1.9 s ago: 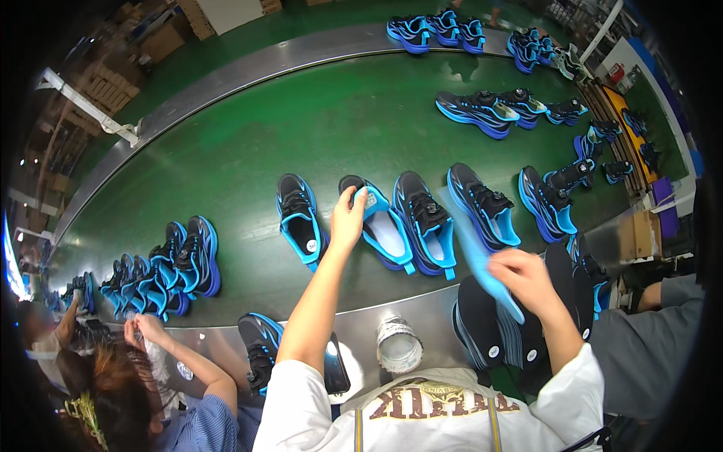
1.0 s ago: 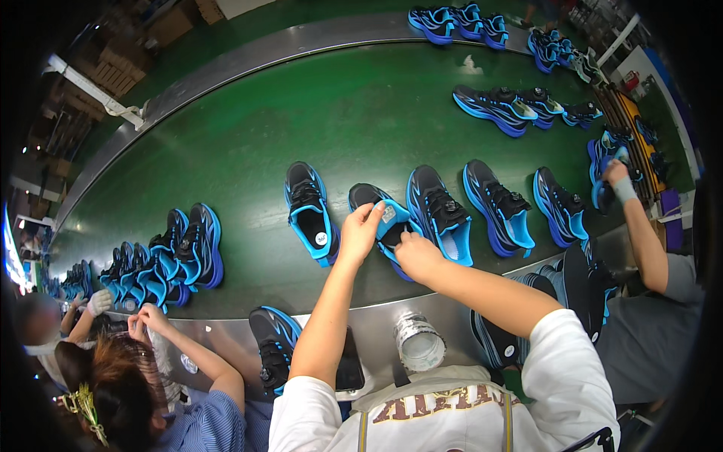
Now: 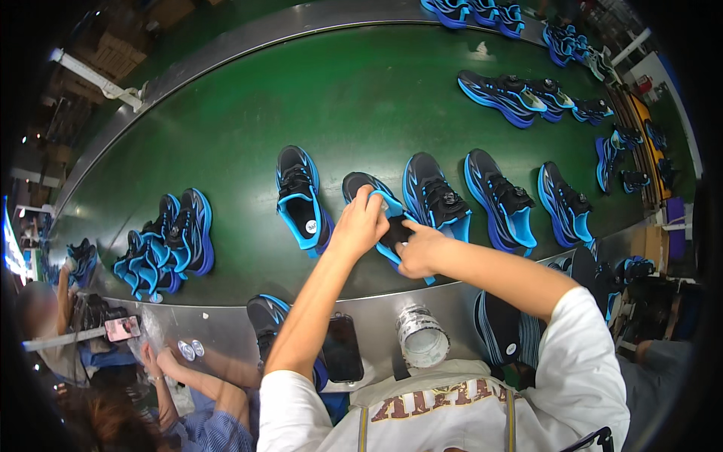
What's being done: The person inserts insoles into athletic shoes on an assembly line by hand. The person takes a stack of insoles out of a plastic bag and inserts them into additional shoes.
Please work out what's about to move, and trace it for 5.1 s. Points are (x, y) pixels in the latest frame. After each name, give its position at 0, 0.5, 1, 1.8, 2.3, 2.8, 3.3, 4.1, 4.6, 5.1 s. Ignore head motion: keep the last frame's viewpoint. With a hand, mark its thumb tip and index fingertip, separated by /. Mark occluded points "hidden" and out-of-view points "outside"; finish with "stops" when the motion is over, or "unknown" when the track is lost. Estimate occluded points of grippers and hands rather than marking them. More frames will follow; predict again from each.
black and blue sneaker: (436, 200) (436, 200) (436, 200) (447, 213) (447, 207) (450, 211) (449, 211) (455, 217) (452, 215) (465, 220)
black insole with blue underside: hidden (507, 307) (512, 310) (529, 250) (463, 216) (462, 219) (461, 219) (471, 219) (478, 220) (512, 220)
left hand: (380, 215)/(379, 198) (386, 244)/(385, 239) (339, 192)/(333, 192) (447, 180)/(428, 199) (449, 185)/(439, 198) (455, 189)/(441, 205) (449, 188)/(436, 199) (470, 207)/(458, 198) (443, 195)/(427, 187) (468, 240)/(467, 233)
right hand: (400, 267)/(413, 260) (425, 302)/(429, 293) (473, 306)/(484, 285) (525, 280)/(529, 269) (457, 233)/(458, 227) (456, 237)/(457, 237) (451, 235)/(449, 230) (447, 238)/(437, 226) (460, 254)/(463, 245) (494, 290)/(498, 283)

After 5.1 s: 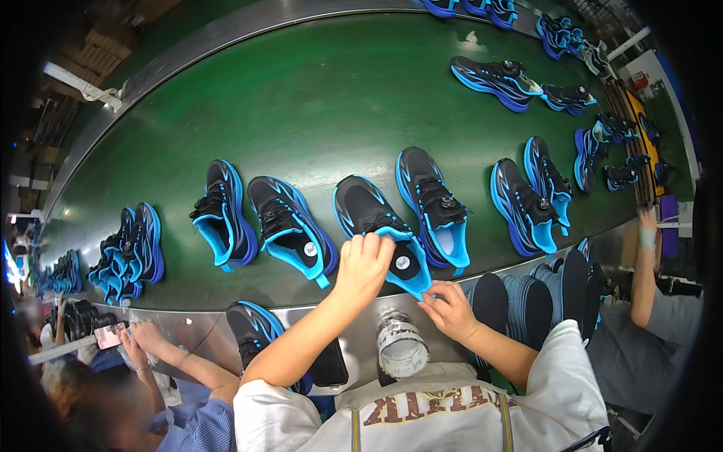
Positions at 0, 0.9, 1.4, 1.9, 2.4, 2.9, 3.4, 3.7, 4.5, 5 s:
black and blue sneaker: (380, 233) (364, 225) stops
black insole with blue underside: (540, 313) (541, 319) (514, 277) (445, 225) (435, 217) (436, 222) (453, 229) (464, 227) stops
black insole with blue underside: hidden (531, 325) (531, 325) (531, 325) (531, 325) (531, 325) (531, 325) (531, 325) (531, 325) (553, 308)
left hand: (389, 253)/(384, 246) (320, 219)/(324, 235) (447, 188)/(424, 188) (435, 181)/(416, 199) (436, 184)/(422, 205) (432, 192)/(420, 208) (439, 211)/(433, 199) (434, 215)/(428, 206) (423, 205)/(418, 183) (416, 189)/(399, 185)
right hand: (424, 306)/(427, 299) (528, 350)/(547, 329) (509, 272)/(508, 274) (443, 245)/(450, 230) (433, 227)/(433, 223) (443, 237)/(441, 227) (448, 268)/(462, 256) (469, 260)/(472, 253) (507, 314)/(515, 295) (514, 333)/(524, 312)

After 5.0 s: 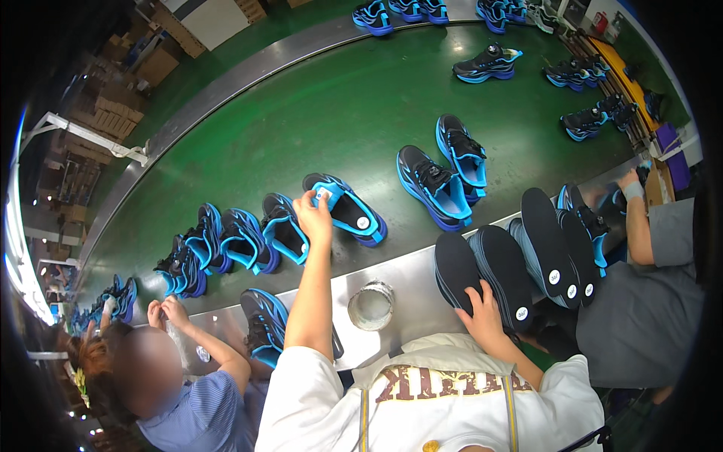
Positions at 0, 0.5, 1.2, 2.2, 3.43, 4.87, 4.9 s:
black and blue sneaker: (433, 188) (433, 188) (426, 186) (397, 186) (401, 180) (409, 185) (413, 184)
black insole with blue underside: (459, 275) (470, 273) (472, 195) (489, 246) stops
black insole with blue underside: hidden hidden hidden (555, 226) (409, 180) (414, 189) (418, 187)
left hand: (324, 194)/(313, 194) (350, 219)/(348, 226) (417, 157)/(414, 172) (389, 175)/(381, 168) (397, 155)/(396, 171) (401, 162)/(394, 168) (402, 162)/(392, 164)
right hand: (461, 313)/(468, 289) (474, 306)/(480, 276) (487, 217)/(491, 216) (545, 268)/(559, 249) (414, 192)/(417, 188) (429, 201)/(432, 201) (430, 200)/(432, 201)

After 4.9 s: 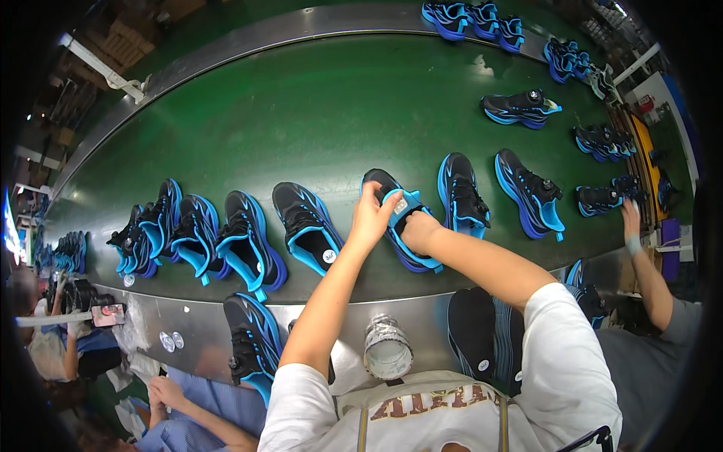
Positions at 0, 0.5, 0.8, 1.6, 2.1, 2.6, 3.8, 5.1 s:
black and blue sneaker: (463, 199) (463, 199) (463, 199) (463, 199) (462, 211) (461, 217) (453, 215) (448, 222)
black insole with blue underside: hidden hidden (530, 322) (532, 327) (555, 299) (487, 251) (457, 225) (444, 231)
left hand: (394, 196)/(383, 193) (393, 221)/(389, 209) (382, 219)/(379, 215) (354, 187)/(360, 198) (469, 219)/(469, 189) (465, 184)/(448, 204) (463, 194)/(448, 210) (450, 205)/(437, 209)
right hand: (413, 242)/(416, 242) (422, 270)/(428, 261) (418, 280)/(421, 271) (517, 356)/(539, 332) (552, 340)/(561, 321) (489, 253)/(490, 254) (461, 246)/(462, 241) (447, 248)/(446, 241)

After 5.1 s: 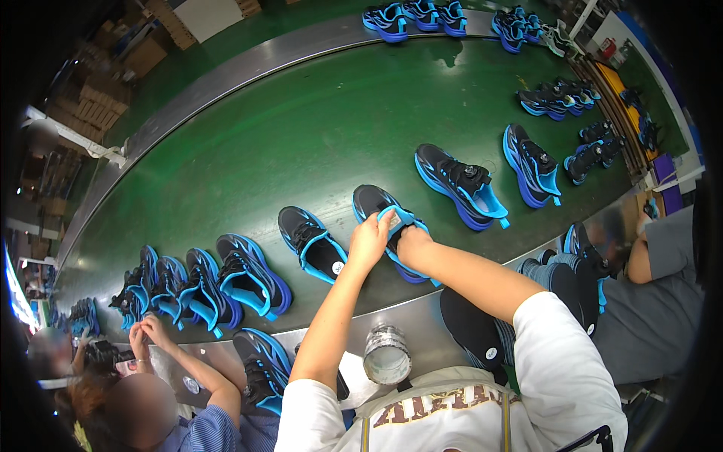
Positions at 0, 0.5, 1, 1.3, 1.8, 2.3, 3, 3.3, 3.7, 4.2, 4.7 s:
black and blue sneaker: (392, 231) (389, 229) (399, 228) (401, 229) (396, 226) (395, 228) (395, 230) (394, 228) (398, 234) (392, 227) (407, 230)
black insole with blue underside: (400, 238) (413, 244) (413, 244) (413, 244) (413, 244) (413, 244) (413, 244) (413, 244) (420, 250) (414, 241) (430, 241)
left hand: (389, 213)/(382, 219) (392, 228)/(398, 213) (394, 248)/(389, 246) (392, 247)/(386, 247) (387, 228)/(361, 215) (423, 237)/(414, 216) (419, 231)/(409, 212) (388, 211)/(375, 206) (407, 247)/(400, 245) (390, 238)/(389, 231) (415, 182)/(414, 199)
right hand: (406, 256)/(406, 248) (420, 267)/(420, 260) (426, 276)/(432, 272) (427, 278)/(434, 275) (416, 271)/(412, 258) (384, 242)/(379, 230) (382, 244)/(376, 238) (423, 280)/(438, 263) (442, 289)/(443, 282) (422, 277)/(420, 261) (557, 281)/(559, 267)

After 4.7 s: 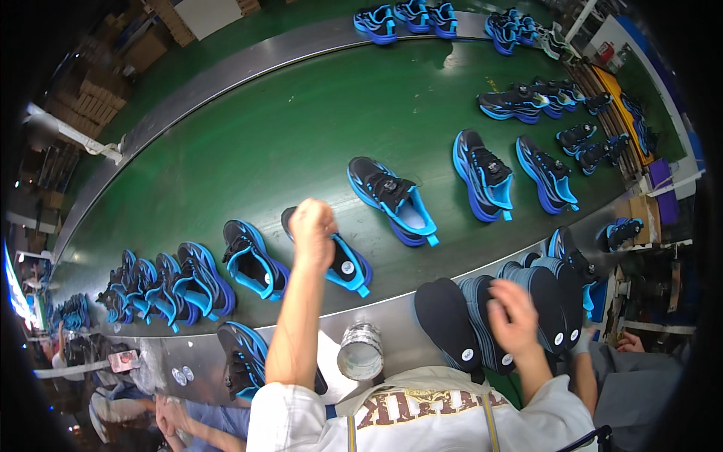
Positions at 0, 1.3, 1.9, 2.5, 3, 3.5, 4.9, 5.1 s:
black and blue sneaker: (392, 201) (393, 201) (406, 211) stops
black insole with blue underside: hidden (555, 300) (520, 290) (415, 214) (420, 214) (415, 218) hidden hidden
left hand: (322, 200)/(321, 217) (392, 181)/(373, 168) (418, 195)/(399, 184) (406, 181)/(394, 198) (409, 187)/(400, 199) (409, 187)/(400, 199) (428, 210)/(416, 197) (407, 198)/(395, 192)
right hand: (495, 306)/(496, 292) (592, 305)/(604, 287) (532, 323)/(544, 307) (430, 229)/(430, 228) (421, 235)/(425, 224) (423, 236)/(425, 235) (404, 228)/(403, 222) (409, 227)/(409, 224)

